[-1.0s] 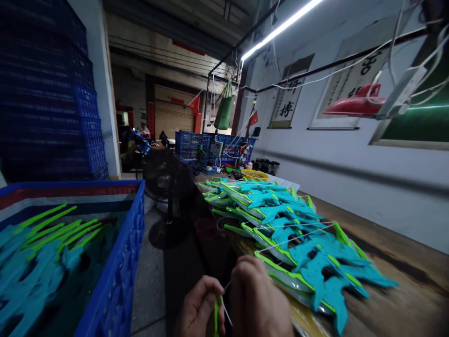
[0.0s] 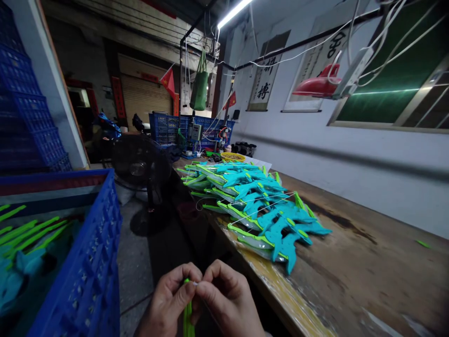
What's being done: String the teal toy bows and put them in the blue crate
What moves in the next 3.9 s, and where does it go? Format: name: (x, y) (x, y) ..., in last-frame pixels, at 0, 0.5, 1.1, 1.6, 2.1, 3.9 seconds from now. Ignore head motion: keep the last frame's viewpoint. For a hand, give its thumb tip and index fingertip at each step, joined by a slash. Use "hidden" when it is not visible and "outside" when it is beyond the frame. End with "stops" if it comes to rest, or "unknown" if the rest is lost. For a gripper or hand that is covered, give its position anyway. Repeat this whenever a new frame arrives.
teal toy bow with green tips: (188, 316) (183, 320) (184, 326) (183, 330) (180, 330) hidden
white bowstring: (199, 286) (203, 305) (202, 307) (196, 302) (199, 308) hidden
left hand: (195, 280)/(197, 293) (196, 281)/(196, 293) (197, 283)/(197, 297) (194, 281)/(193, 293) (197, 284)/(195, 297) (214, 179)/(211, 177)
right hand: (199, 284)/(206, 292) (204, 289)/(200, 300) (204, 284)/(204, 297) (203, 288)/(195, 297) (212, 287)/(205, 297) unknown

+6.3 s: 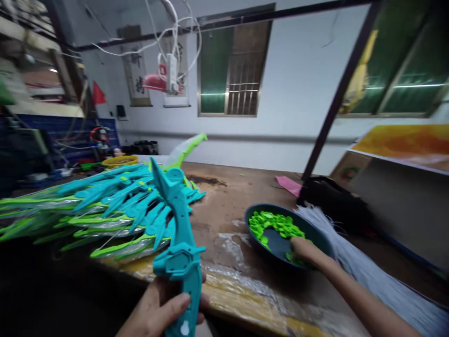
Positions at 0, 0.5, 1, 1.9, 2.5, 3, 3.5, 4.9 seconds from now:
teal toy bow with green tips: hidden (153, 258) (123, 257) (116, 273) (113, 285) (112, 299) (117, 303) outside
green plastic cap: hidden hidden (218, 237) (192, 275) (146, 303) (105, 310) (117, 310) outside

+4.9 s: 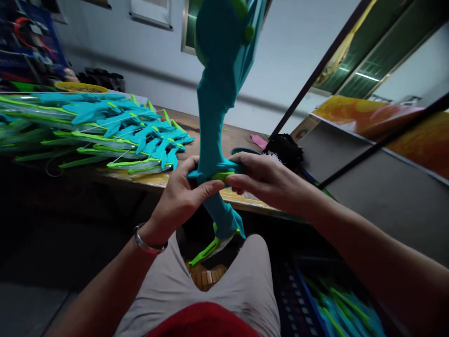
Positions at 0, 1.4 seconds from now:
teal toy bow with green tips: (212, 171) (269, 210)
green plastic cap: (222, 176) (274, 213)
left hand: (227, 181)/(219, 168) (273, 219)/(272, 211)
right hand: (226, 178)/(228, 181) (279, 211)/(276, 220)

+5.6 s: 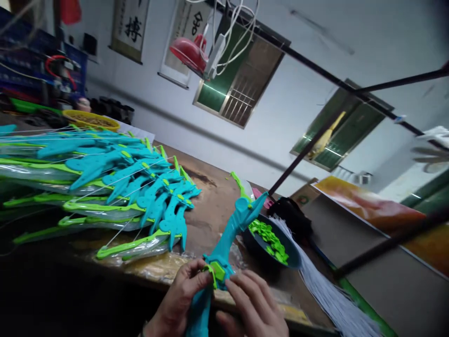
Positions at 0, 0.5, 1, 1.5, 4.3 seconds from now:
teal toy bow with green tips: (216, 267) (200, 254) (217, 260) (240, 320) outside
green plastic cap: (216, 272) (194, 261) (277, 311) outside hidden
left hand: (214, 273)/(209, 271) (194, 251)/(194, 260) (220, 268)/(220, 255) (230, 297)/outside outside
right hand: (224, 313)/(226, 287) (200, 266)/(193, 255) (290, 298)/(264, 296) outside (304, 286)/(307, 282)

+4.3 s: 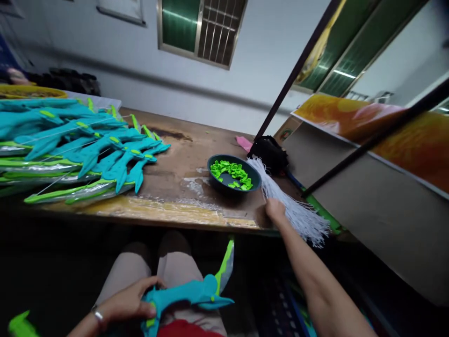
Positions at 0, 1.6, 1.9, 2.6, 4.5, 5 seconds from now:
teal toy bow with green tips: (154, 307) (166, 316) (177, 301) (203, 273) outside outside
white bowstring: (265, 195) (245, 305) (258, 301) (233, 265) hidden (86, 298)
left hand: (155, 319)/(166, 295) (229, 261)/(229, 266) (228, 249)/(227, 254) (227, 229)/(225, 214) (207, 221)/(203, 231) outside
right hand: (260, 204)/(265, 202) (278, 257)/(276, 257) (279, 269)/(278, 269) (238, 235)/(234, 236) unknown

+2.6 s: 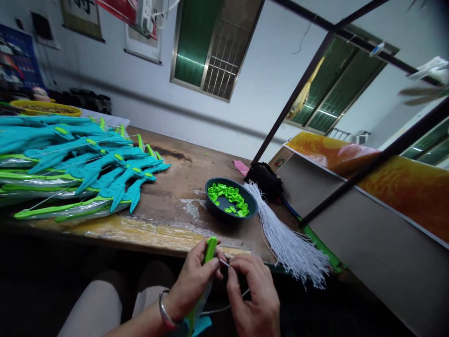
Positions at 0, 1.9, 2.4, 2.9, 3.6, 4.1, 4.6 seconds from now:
teal toy bow with green tips: (194, 314) outside outside outside hidden hidden hidden
white bowstring: (228, 305) hidden outside outside outside hidden hidden
left hand: (222, 261)/(221, 243) (202, 249)/(197, 261) outside outside unknown

